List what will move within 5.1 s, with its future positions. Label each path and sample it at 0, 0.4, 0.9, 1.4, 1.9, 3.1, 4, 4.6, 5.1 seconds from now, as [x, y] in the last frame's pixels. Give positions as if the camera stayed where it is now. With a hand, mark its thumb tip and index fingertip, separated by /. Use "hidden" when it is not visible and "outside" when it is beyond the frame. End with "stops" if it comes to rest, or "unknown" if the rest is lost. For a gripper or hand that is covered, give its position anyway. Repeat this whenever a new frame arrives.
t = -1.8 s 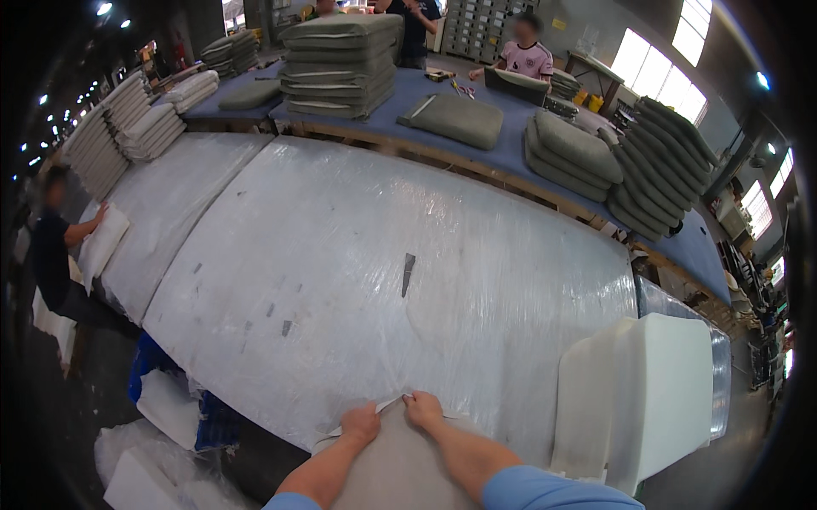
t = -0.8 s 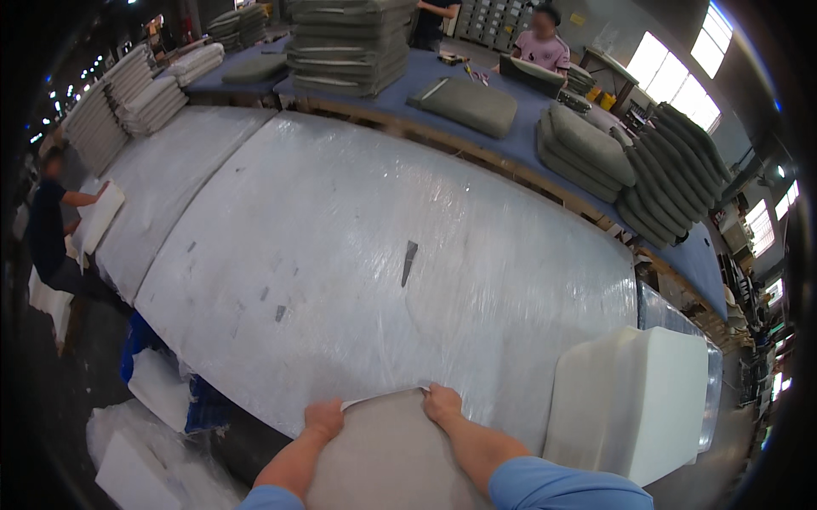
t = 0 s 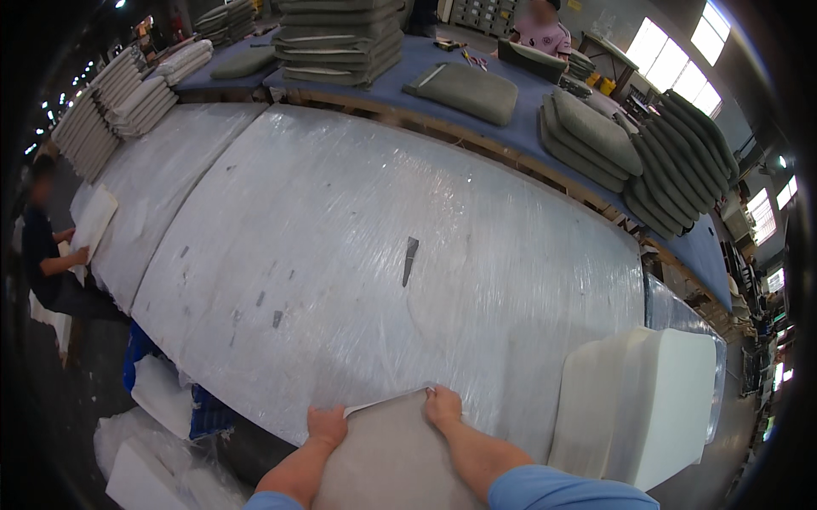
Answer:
beige fabric-covered cushion: [393, 464] [404, 474] [409, 496] [393, 480] [406, 477] [394, 487] [399, 477] [405, 480] [301, 480]
left hand: [344, 417]/[342, 416] [348, 434]/[340, 430] outside/[308, 495] [397, 495]/[367, 470] [355, 495]/[320, 469] [329, 497]/[299, 462] [387, 471]/[402, 447] [341, 491]/[335, 463] [275, 490]/[272, 462]
right hand: [427, 391]/[432, 396] [426, 415]/[430, 409] [520, 449]/[507, 449] [405, 493]/[408, 460] [469, 474]/[486, 436] [484, 451]/[490, 433] [420, 503]/[481, 485] outside/[487, 495] [318, 479]/[316, 432]

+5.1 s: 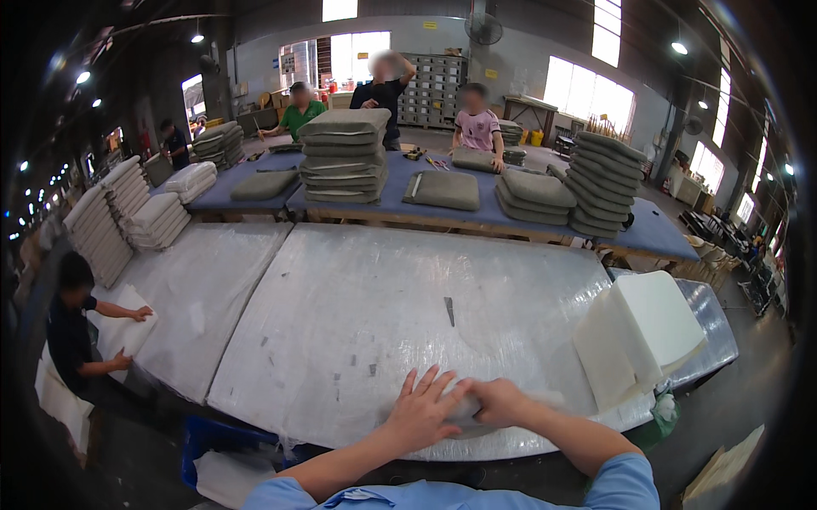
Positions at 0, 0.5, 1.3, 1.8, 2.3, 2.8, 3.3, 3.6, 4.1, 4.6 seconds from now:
beige fabric-covered cushion: [470, 411] [454, 414] [451, 437] [437, 455] [439, 456] [440, 457] [442, 461] [444, 458] [435, 454] [439, 451]
left hand: [457, 426]/[464, 382] [414, 431]/[401, 405] [393, 440]/[402, 436] [410, 424]/[402, 414] [406, 407]/[406, 400] [409, 399]/[407, 397] [413, 399]/[416, 397] [423, 407]/[420, 408] [421, 401]/[416, 404] [423, 398]/[418, 405]
right hand: [475, 415]/[463, 385] [506, 417]/[513, 387] [493, 426]/[495, 420] [457, 411]/[458, 398] [457, 407]/[454, 400] [445, 408]/[443, 405] [435, 413]/[437, 412] [454, 403]/[458, 410] [455, 390]/[456, 400] [456, 391]/[457, 401]

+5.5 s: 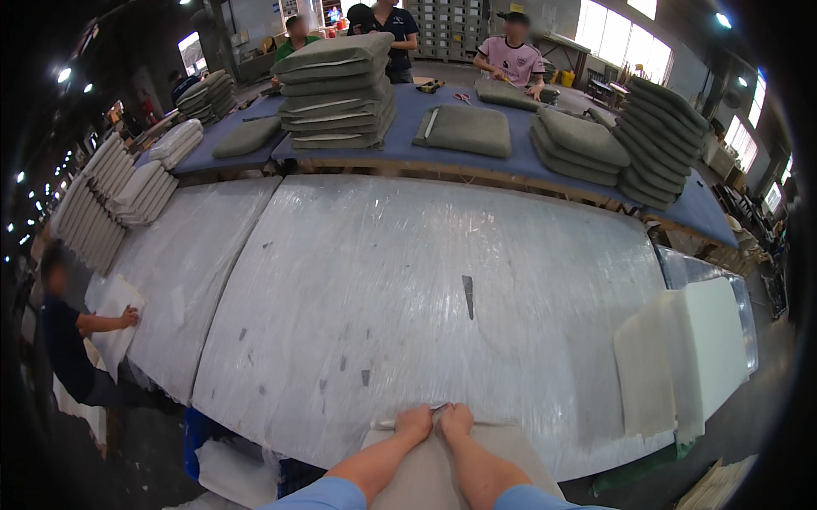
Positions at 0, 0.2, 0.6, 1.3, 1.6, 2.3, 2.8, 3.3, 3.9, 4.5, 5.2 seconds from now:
left hand: [435, 409]/[427, 413] [434, 407]/[427, 414] [437, 407]/[430, 412] [407, 411]/[399, 413] [408, 410]/[399, 414] [442, 418]/[433, 417] [444, 409]/[436, 415] [448, 405]/[439, 410] [413, 417]/[411, 414] [425, 417]/[424, 413] [434, 416]/[432, 417]
right hand: [448, 401]/[451, 411] [449, 402]/[450, 411] [448, 400]/[451, 408] [486, 406]/[491, 409] [488, 405]/[491, 414] [462, 423]/[472, 419] [454, 403]/[457, 413] [457, 399]/[462, 404] [480, 403]/[483, 412] [462, 415]/[476, 415] [450, 405]/[454, 411]

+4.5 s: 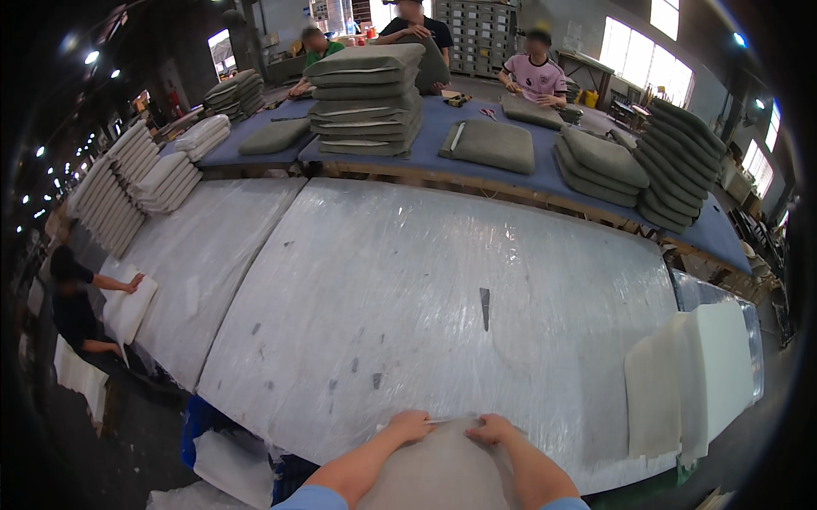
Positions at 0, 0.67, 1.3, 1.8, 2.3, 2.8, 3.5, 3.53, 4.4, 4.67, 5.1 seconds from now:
left hand: [429, 426]/[428, 422] [438, 426]/[436, 427] [414, 423]/[412, 421] [413, 420]/[410, 421] [413, 418]/[409, 419] [408, 426]/[405, 425] [414, 418]/[409, 419] [415, 418]/[409, 419] [416, 419]/[406, 419] [413, 459]/[415, 446] [410, 462]/[408, 446]
right hand: [466, 426]/[479, 427] [454, 416]/[457, 423] [480, 424]/[487, 426] [481, 418]/[487, 425] [495, 422]/[501, 424] [503, 419]/[504, 423] [500, 424]/[501, 431] [500, 423]/[500, 431] [504, 412]/[505, 419] [472, 444]/[478, 424] [456, 465]/[455, 447]

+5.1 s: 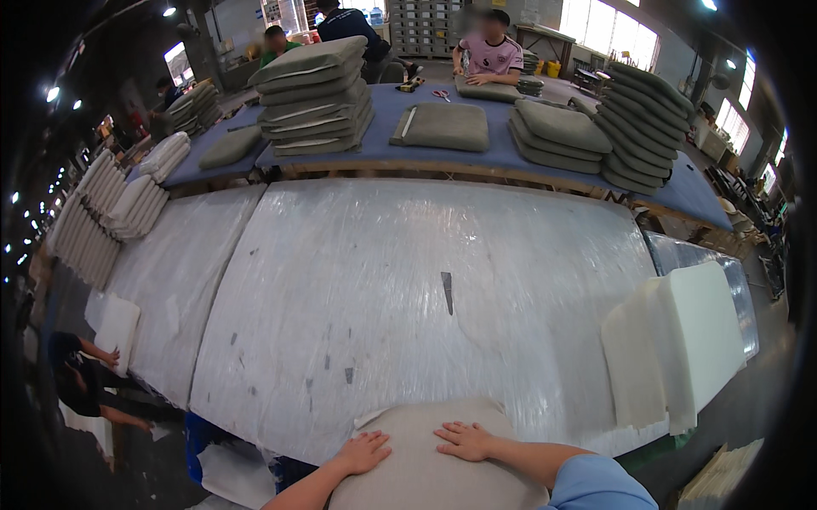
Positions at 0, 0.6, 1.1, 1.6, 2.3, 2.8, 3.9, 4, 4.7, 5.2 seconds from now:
beige fabric-covered cushion: [431, 464] [441, 461] [447, 447] [427, 441] [435, 451] [431, 467] [437, 463] [443, 454] [422, 434] [431, 444]
left hand: [392, 449]/[389, 433] [331, 480]/[339, 470] [374, 430]/[369, 419] [412, 457]/[393, 430] [345, 449]/[331, 437] [366, 455]/[352, 466] [330, 438]/[341, 444] [313, 435]/[327, 434] [412, 457]/[397, 431] [377, 466]/[356, 445]
right hand: [436, 449]/[436, 430] [545, 419]/[527, 433] [533, 420]/[526, 408] [450, 454]/[462, 424] [515, 451]/[517, 441] [501, 446]/[507, 458] [526, 427]/[509, 430] [542, 426]/[522, 428] [440, 457]/[444, 428] [494, 469]/[506, 432]

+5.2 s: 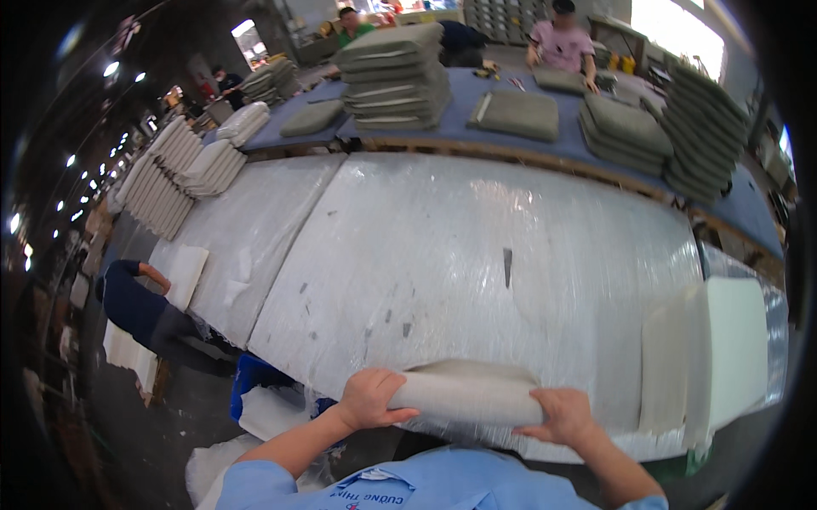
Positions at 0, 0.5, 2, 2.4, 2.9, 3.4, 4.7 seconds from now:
beige fabric-covered cushion: [467, 393] [469, 382] [478, 425] [481, 428] [468, 438] [460, 445] [469, 448]
left hand: [416, 405]/[402, 383] [363, 343]/[396, 349] [420, 405]/[424, 401] [458, 379]/[457, 363] [451, 379]/[447, 376] [471, 385]/[468, 385] [479, 373]/[471, 376]
right hand: [517, 430]/[535, 396] [588, 351]/[564, 363] [568, 391]/[551, 397] [554, 390]/[555, 388] [493, 364]/[490, 354] [490, 368]/[489, 375] [499, 377]/[509, 386]

